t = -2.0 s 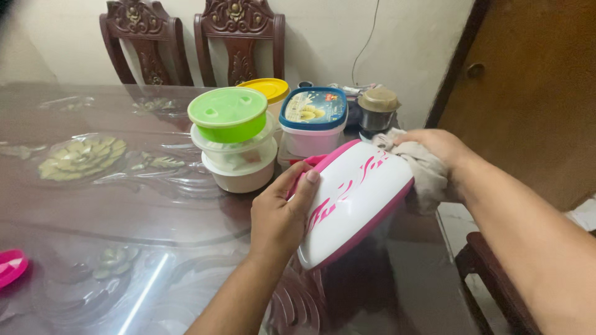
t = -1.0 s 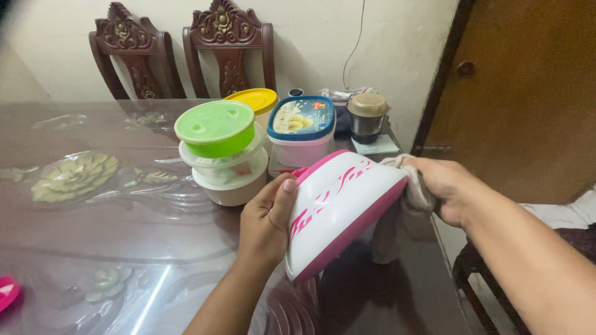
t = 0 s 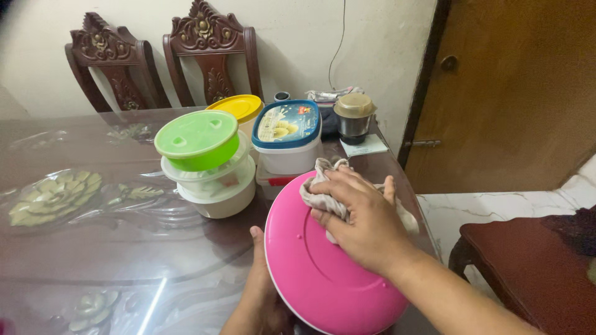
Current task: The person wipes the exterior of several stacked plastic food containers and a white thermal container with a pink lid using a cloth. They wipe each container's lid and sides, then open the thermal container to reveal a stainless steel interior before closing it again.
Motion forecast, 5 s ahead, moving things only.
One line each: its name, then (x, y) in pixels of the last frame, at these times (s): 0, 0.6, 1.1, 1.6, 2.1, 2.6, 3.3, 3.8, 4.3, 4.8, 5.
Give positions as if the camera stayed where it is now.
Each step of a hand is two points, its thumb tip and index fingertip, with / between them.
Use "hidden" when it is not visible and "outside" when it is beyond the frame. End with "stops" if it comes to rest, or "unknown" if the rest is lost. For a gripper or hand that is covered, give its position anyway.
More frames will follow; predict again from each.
white thermal container with pink base and pattern: (335, 253) (332, 233) (339, 235) (317, 228) (325, 226) (319, 239) (325, 231) (331, 229) (332, 229) (329, 243) (322, 261)
off-white wiping cloth: (340, 194) (338, 195) (330, 168) (327, 218) (354, 196) (333, 209) (318, 209) (389, 201) (301, 184) (369, 209) (358, 211)
left hand: (255, 229)/(305, 241) (302, 240)/(277, 222) (311, 244)/(285, 206) (286, 235)/(272, 205) (296, 234)/(281, 204) (264, 215)/(282, 209) (327, 247)/(274, 186) (332, 263)/(291, 175) (339, 249)/(294, 188) (329, 235)/(281, 193) (339, 238)/(292, 181)
right hand: (316, 215)/(314, 191) (303, 220)/(299, 194) (304, 155)/(304, 160) (328, 249)/(318, 219) (345, 182)/(344, 167) (328, 241)/(312, 232) (312, 210)/(310, 195) (388, 150)/(382, 154) (286, 210)/(282, 199) (351, 147)/(339, 163) (336, 165)/(330, 166)

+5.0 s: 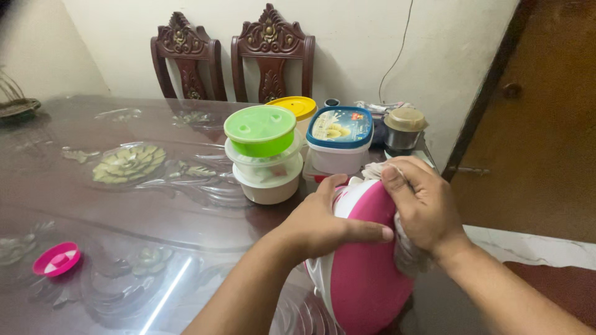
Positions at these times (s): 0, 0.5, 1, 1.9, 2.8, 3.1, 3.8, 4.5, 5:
white thermal container with pink base and pattern: (361, 256) (382, 233) (386, 231) (394, 232) (395, 230) (401, 228) (401, 226) (393, 220) (389, 228)
off-white wiping cloth: (402, 214) (427, 203) (403, 171) (420, 194) (438, 228) (431, 279) (481, 220) (438, 234) (435, 246)
left hand: (384, 235)/(339, 179) (397, 238)/(348, 164) (391, 244)/(345, 168) (420, 257)/(376, 161) (410, 270)/(370, 168) (409, 271)/(375, 167) (409, 262)/(371, 163) (410, 259)/(360, 156) (416, 264)/(352, 162)
right hand: (388, 167)/(380, 169) (432, 152)/(413, 157) (399, 153)/(385, 163) (423, 166)/(411, 172) (439, 142)/(422, 157) (449, 192)/(427, 196) (547, 128)/(491, 143) (416, 145)/(405, 170) (413, 170)/(403, 164)

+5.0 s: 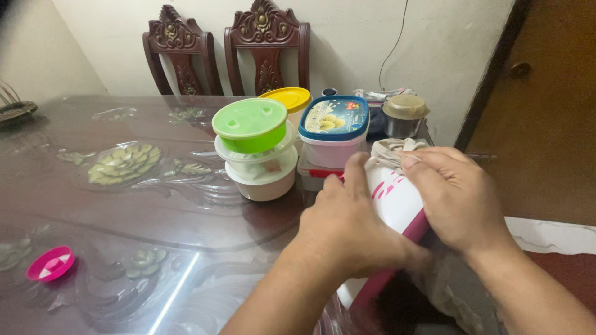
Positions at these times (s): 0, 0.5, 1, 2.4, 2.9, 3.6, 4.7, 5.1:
white thermal container with pink base and pattern: (389, 226) (402, 227) (378, 231) (391, 207) (350, 240) (342, 244) (352, 239) (353, 240)
large round pink container lid: hidden (354, 183) hidden (358, 167) (342, 204) (342, 209) (440, 169) (476, 185)
off-white wiping cloth: (438, 247) (445, 276) (467, 190) (380, 321) (373, 321) (385, 325) stops
left hand: (417, 265)/(349, 156) (410, 280)/(361, 160) (393, 248)/(326, 160) (402, 258)/(372, 167) (356, 280)/(383, 236) (361, 284)/(286, 210) (354, 287)/(289, 217) (354, 288)/(289, 218)
right hand: (414, 164)/(404, 158) (453, 194)/(433, 200) (455, 160)/(420, 150) (374, 273)/(354, 263) (379, 321)/(383, 301) (345, 208)/(368, 196) (458, 188)/(441, 184) (474, 205)/(451, 201)

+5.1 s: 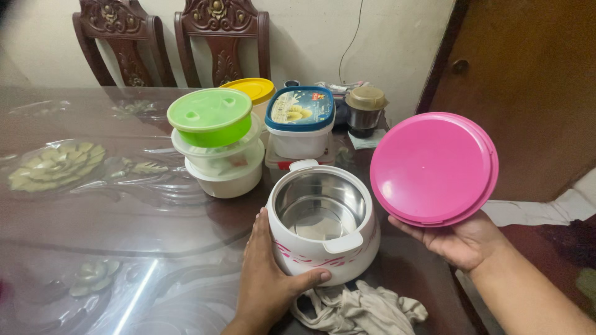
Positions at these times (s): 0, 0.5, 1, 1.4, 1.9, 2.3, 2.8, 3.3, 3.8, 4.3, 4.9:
white thermal container with pink base and pattern: (324, 228) (323, 228) (325, 229) (326, 202) (342, 168) (344, 156) (333, 161) (332, 185) (336, 181) (336, 214) (328, 196)
large round pink container lid: (434, 169) (427, 166) (423, 179) (462, 146) (506, 134) (517, 115) (491, 101) (475, 101) (496, 87) (469, 127) (481, 131)
left hand: (327, 274)/(259, 210) (327, 278)/(261, 204) (301, 225)/(294, 234) (307, 231)/(271, 209) (341, 223)/(272, 168) (352, 217)/(269, 164) (343, 185)/(262, 180) (320, 177)/(280, 188) (315, 193)/(282, 191) (306, 192)/(309, 216) (292, 217)/(273, 199)
right hand: (433, 188)/(412, 185) (432, 185)/(411, 181) (434, 196)/(416, 194) (461, 170)/(433, 175) (492, 151)/(452, 146) (501, 129)/(452, 128) (480, 129)/(445, 133) (473, 122)/(433, 142) (505, 117)/(465, 140) (479, 156)/(449, 190) (485, 156)/(424, 167)

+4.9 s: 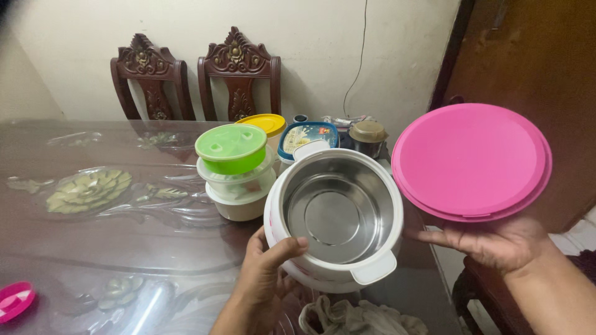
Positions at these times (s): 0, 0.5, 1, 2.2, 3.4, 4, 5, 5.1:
white thermal container with pink base and pattern: (333, 220) (321, 197) (309, 206) (298, 256) stops
large round pink container lid: (471, 162) (456, 157) (439, 149) (313, 217) (294, 229) (290, 213) (298, 232) (299, 232)
left hand: (301, 238)/(283, 222) (294, 194)/(279, 188) (263, 237)/(267, 216) (267, 246)/(274, 259) (296, 275)/(240, 232) (298, 277)/(237, 233) stops
right hand: (477, 184)/(422, 194) (459, 172)/(414, 176) (444, 155)/(390, 160) (327, 200)/(333, 206) (317, 231)/(305, 211) (300, 253)/(316, 236) (315, 236)/(329, 213) (316, 236)/(328, 214)

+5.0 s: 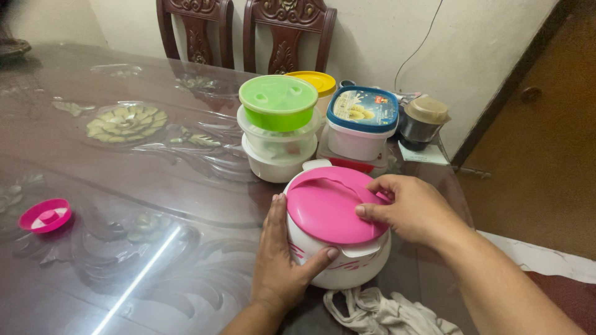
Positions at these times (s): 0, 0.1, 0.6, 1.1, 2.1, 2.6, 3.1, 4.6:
right hand: (356, 212)/(373, 190) (357, 212)/(372, 192) (358, 212)/(371, 189) (354, 214)/(372, 194) (324, 217)/(365, 210) (333, 220)/(370, 205) (333, 221)/(365, 201) (326, 238)/(323, 182)

